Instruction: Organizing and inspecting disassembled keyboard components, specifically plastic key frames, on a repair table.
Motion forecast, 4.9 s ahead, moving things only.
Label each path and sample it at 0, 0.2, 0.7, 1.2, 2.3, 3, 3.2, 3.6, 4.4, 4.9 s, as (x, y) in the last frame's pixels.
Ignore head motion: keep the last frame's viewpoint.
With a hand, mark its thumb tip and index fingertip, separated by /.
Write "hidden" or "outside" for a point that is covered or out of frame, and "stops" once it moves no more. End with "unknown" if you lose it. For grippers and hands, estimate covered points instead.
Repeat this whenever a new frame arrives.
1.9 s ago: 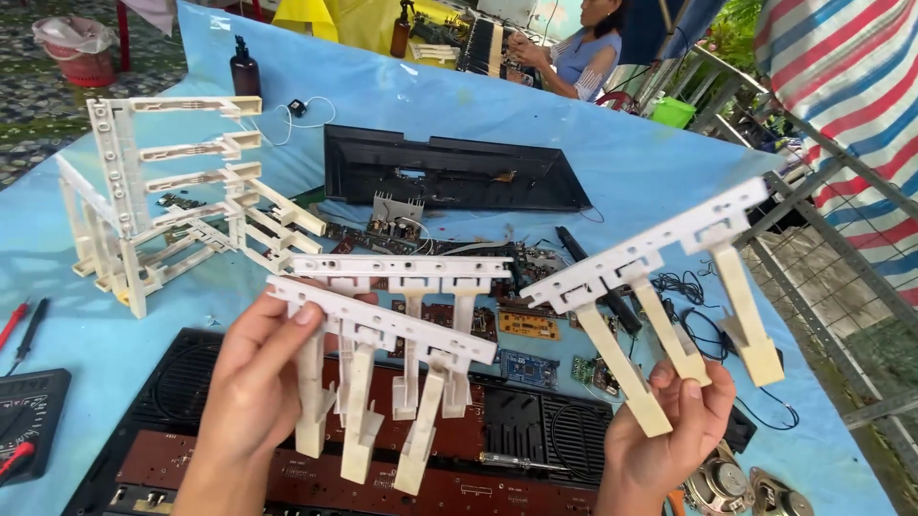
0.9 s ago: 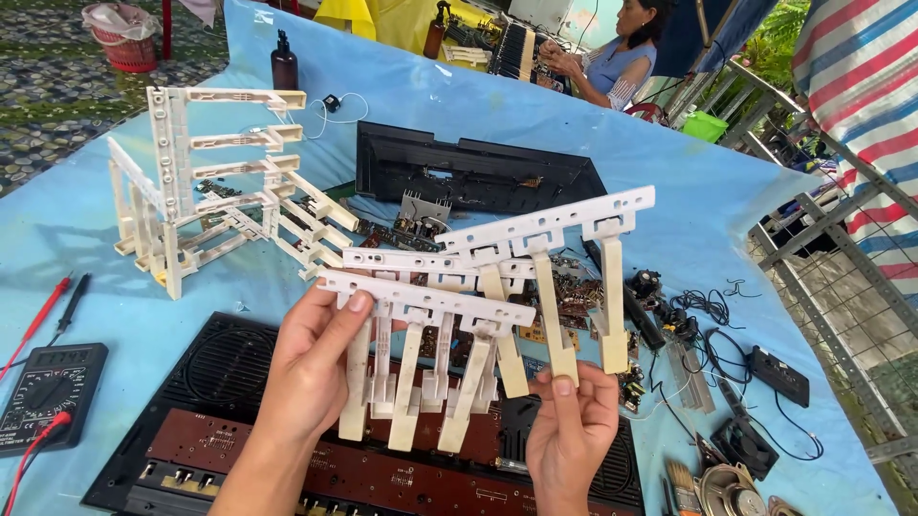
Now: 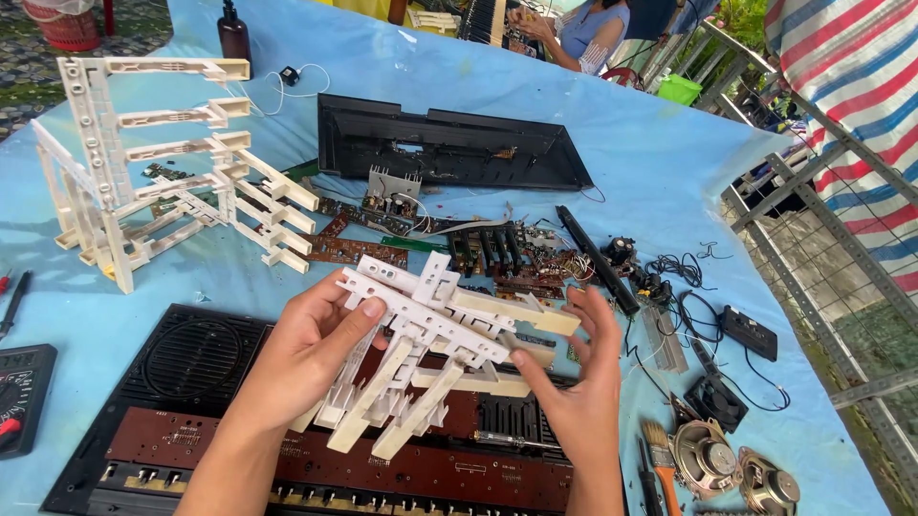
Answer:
white plastic frame with three cream keys: (495, 312) (502, 342) (587, 311) (554, 314) (542, 318) (539, 334) (515, 348) (507, 359) (519, 327) (501, 269)
white plastic frame with yellowed keys: (402, 365) (403, 386) (358, 353) (388, 349) (396, 358) (373, 373) (358, 386) (354, 388) (379, 366) (391, 365)
white plastic frame with ribbed keys: (423, 330) (432, 348) (388, 319) (416, 318) (427, 331) (402, 362) (382, 379) (372, 380) (406, 347) (413, 338)
left hand: (379, 303)/(361, 324) (391, 321)/(402, 325) (312, 292)/(305, 301) (335, 291)/(347, 282) (349, 298)/(367, 272) (345, 294)/(358, 297) (346, 297)/(348, 315) (347, 309)/(355, 322) (326, 297)/(338, 279) (347, 307)/(356, 309)
right hand: (519, 354)/(586, 290) (524, 358)/(526, 334) (625, 332)/(635, 309) (577, 327)/(580, 302) (560, 325)/(563, 299) (578, 347)/(580, 323) (565, 359)/(581, 332) (563, 366)/(574, 341) (543, 346)/(554, 319) (518, 333)/(527, 307)

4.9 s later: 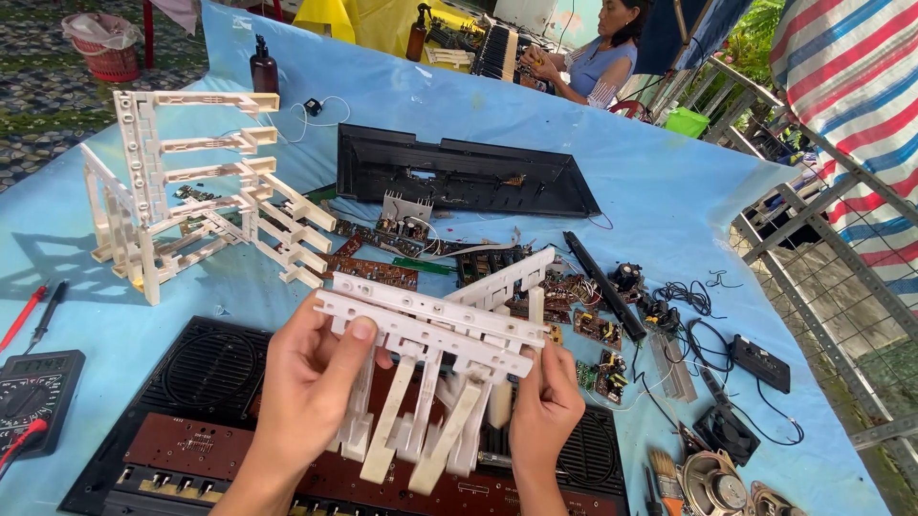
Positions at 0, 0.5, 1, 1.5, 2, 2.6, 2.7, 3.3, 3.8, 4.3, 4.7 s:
white plastic frame with three cream keys: (514, 294) (556, 336) (547, 329) (549, 336) (549, 338) (552, 344) (553, 344) (597, 303) (619, 286) (603, 254) (582, 245)
white plastic frame with yellowed keys: (409, 380) (408, 379) (412, 380) (414, 381) (414, 380) (400, 380) (397, 381) (350, 352) (341, 330) (351, 328) (362, 331)
white plastic frame with ribbed keys: (430, 355) (432, 354) (438, 356) (440, 357) (440, 356) (425, 359) (423, 359) (373, 324) (368, 312) (374, 312) (386, 315)
left hand: (371, 323)/(378, 326) (365, 318)/(373, 320) (371, 317)/(378, 322) (373, 319)/(380, 322) (370, 320)/(378, 322) (364, 321)/(369, 323) (363, 321)/(368, 324) (304, 301)/(315, 291) (293, 272)/(298, 269) (308, 276)/(311, 275) (325, 281)/(330, 276)
right hand: (529, 356)/(539, 331) (562, 349)/(569, 323) (551, 352)/(558, 324) (549, 353)/(555, 324) (546, 356)/(555, 327) (566, 350)/(569, 324) (571, 350)/(571, 326) (620, 344)/(623, 326) (629, 325)/(637, 324) (614, 280)/(629, 280) (594, 248)/(618, 249)

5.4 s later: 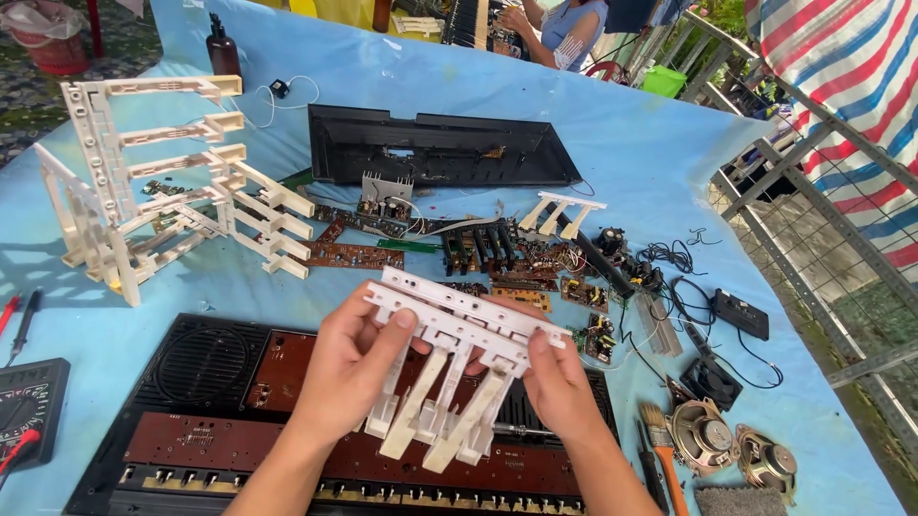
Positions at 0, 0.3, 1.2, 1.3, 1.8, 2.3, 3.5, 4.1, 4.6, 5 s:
white plastic frame with yellowed keys: (445, 370) (479, 364) (437, 352) (434, 350) (447, 352) (460, 348) (438, 345) (448, 352) (430, 392) (518, 410)
white plastic frame with ribbed keys: (459, 351) (491, 374) (449, 363) (444, 361) (456, 358) (459, 366) (447, 354) (452, 361) (437, 326) (369, 272)
left hand: (411, 315)/(416, 321) (427, 333)/(444, 311) (385, 312)/(414, 291) (379, 313)/(411, 297) (399, 322)/(422, 294) (415, 340)/(426, 302) (398, 316)/(416, 308) (386, 323)/(432, 300) (373, 296)/(385, 266) (280, 257)/(264, 228)
right hand: (530, 332)/(490, 300) (580, 344)/(567, 346) (519, 336)/(505, 361) (512, 338)/(511, 331) (533, 336)/(534, 327) (550, 343)/(542, 334) (511, 335)/(521, 323) (531, 334)/(540, 331) (513, 361)/(520, 359) (613, 349)/(602, 344)

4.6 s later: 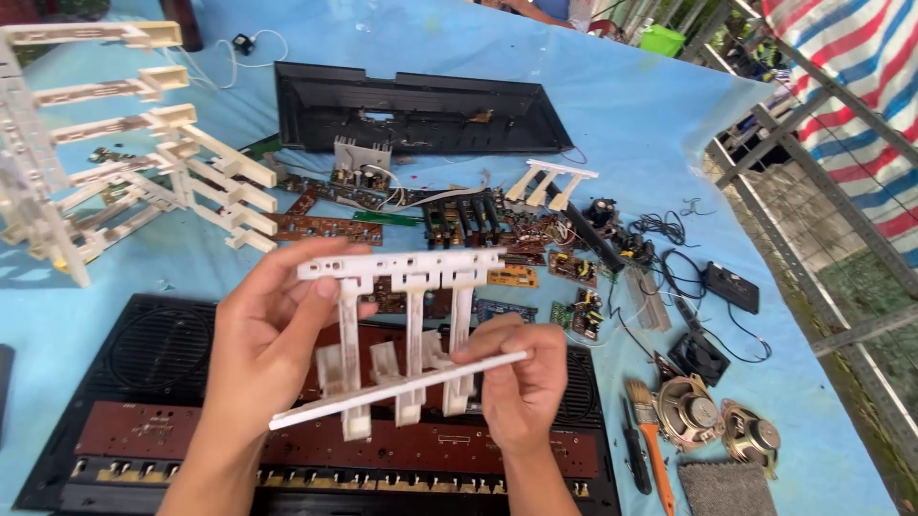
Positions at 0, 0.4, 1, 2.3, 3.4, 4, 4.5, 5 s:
white plastic frame with yellowed keys: (402, 390) (500, 406) (500, 352) (487, 346) (447, 358) (437, 363) (508, 426) (473, 469)
white plastic frame with ribbed keys: (409, 315) (334, 254) (371, 357) (375, 337) (339, 359) (363, 354) (356, 376) (359, 416)
left hand: (334, 283)/(348, 248) (226, 238)/(206, 205) (304, 266)/(310, 259) (325, 250)/(329, 253) (340, 326)/(348, 318) (407, 350)/(385, 335) (356, 384)/(373, 370) (377, 417)/(411, 425)
right hand: (495, 354)/(502, 351) (605, 339)/(594, 333) (561, 285)/(557, 262) (525, 286)/(530, 270) (471, 346)/(466, 323) (436, 352)/(429, 321) (539, 359)/(534, 337) (434, 394)/(439, 415)

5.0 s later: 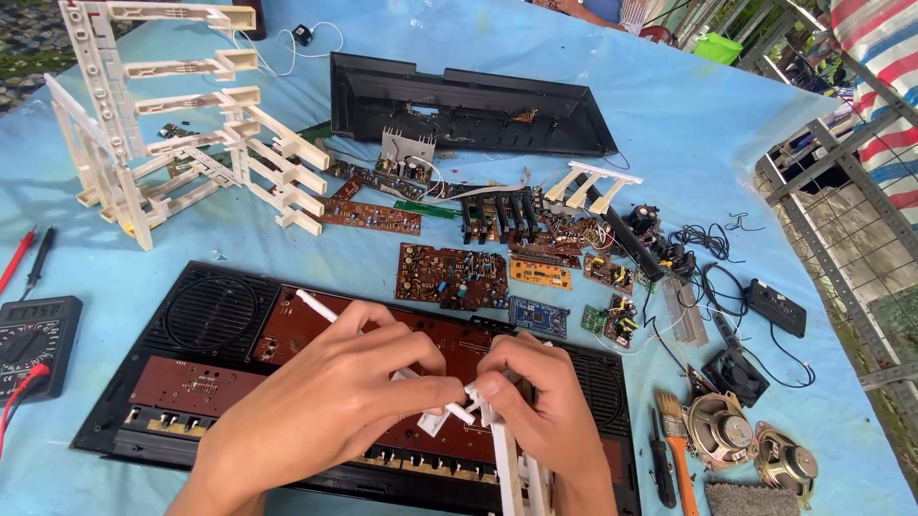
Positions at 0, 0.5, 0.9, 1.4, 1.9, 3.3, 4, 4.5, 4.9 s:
white plastic frame with yellowed keys: (514, 451) (503, 452) (486, 437) (499, 419) (497, 411) (494, 404) (491, 420) (489, 428) (493, 431)
white plastic frame with ribbed keys: (409, 387) (389, 429) (394, 448) (387, 429) (402, 431) (363, 414) (397, 426) (418, 440) (425, 442)
left hand: (425, 391)/(457, 401) (446, 360)/(440, 342) (475, 331)/(464, 355) (482, 327)/(477, 352) (472, 323)/(448, 376) (473, 313)/(422, 374) (465, 309)/(480, 327) (479, 317)/(517, 332) (484, 328)/(520, 331)
right hand: (482, 374)/(480, 397) (492, 354)/(487, 384) (514, 344)/(514, 356) (517, 346)/(523, 354) (499, 343)/(511, 350) (496, 336)/(508, 339) (498, 341)/(504, 344) (492, 343)/(496, 351) (493, 347)/(493, 357)

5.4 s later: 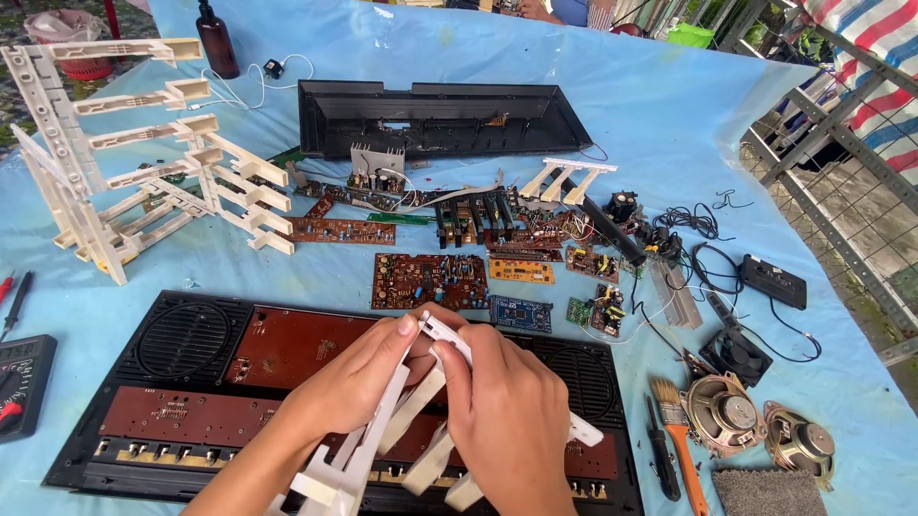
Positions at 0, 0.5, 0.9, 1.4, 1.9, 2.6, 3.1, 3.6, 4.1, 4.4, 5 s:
white plastic frame with yellowed keys: (445, 423) (452, 362) (446, 350) (444, 425) (439, 432) (451, 444) (451, 441) (456, 441) (484, 451) (491, 463) (476, 472)
white plastic frame with ribbed keys: (359, 444) (295, 428) (287, 410) (275, 416) (324, 439) (331, 455) (353, 456) (366, 458) (372, 457) (361, 479) (363, 485)
left hand: (411, 314)/(406, 382) (411, 309)/(367, 392) (411, 310)/(373, 400) (406, 305)/(464, 322) (418, 304)/(479, 324) (423, 321)/(475, 347) (426, 325)/(478, 350) (428, 318)/(472, 333) (427, 343)/(437, 361) (424, 381)/(441, 381) (419, 390)/(434, 385)
right hand: (445, 346)/(465, 353) (433, 342)/(453, 350) (428, 337)/(455, 351) (445, 360)/(455, 348) (443, 360)/(458, 354) (443, 376)/(449, 364) (437, 375)/(457, 378) (443, 366)/(458, 360) (454, 371)/(459, 368) (452, 395)/(469, 405) (457, 397)/(466, 400)

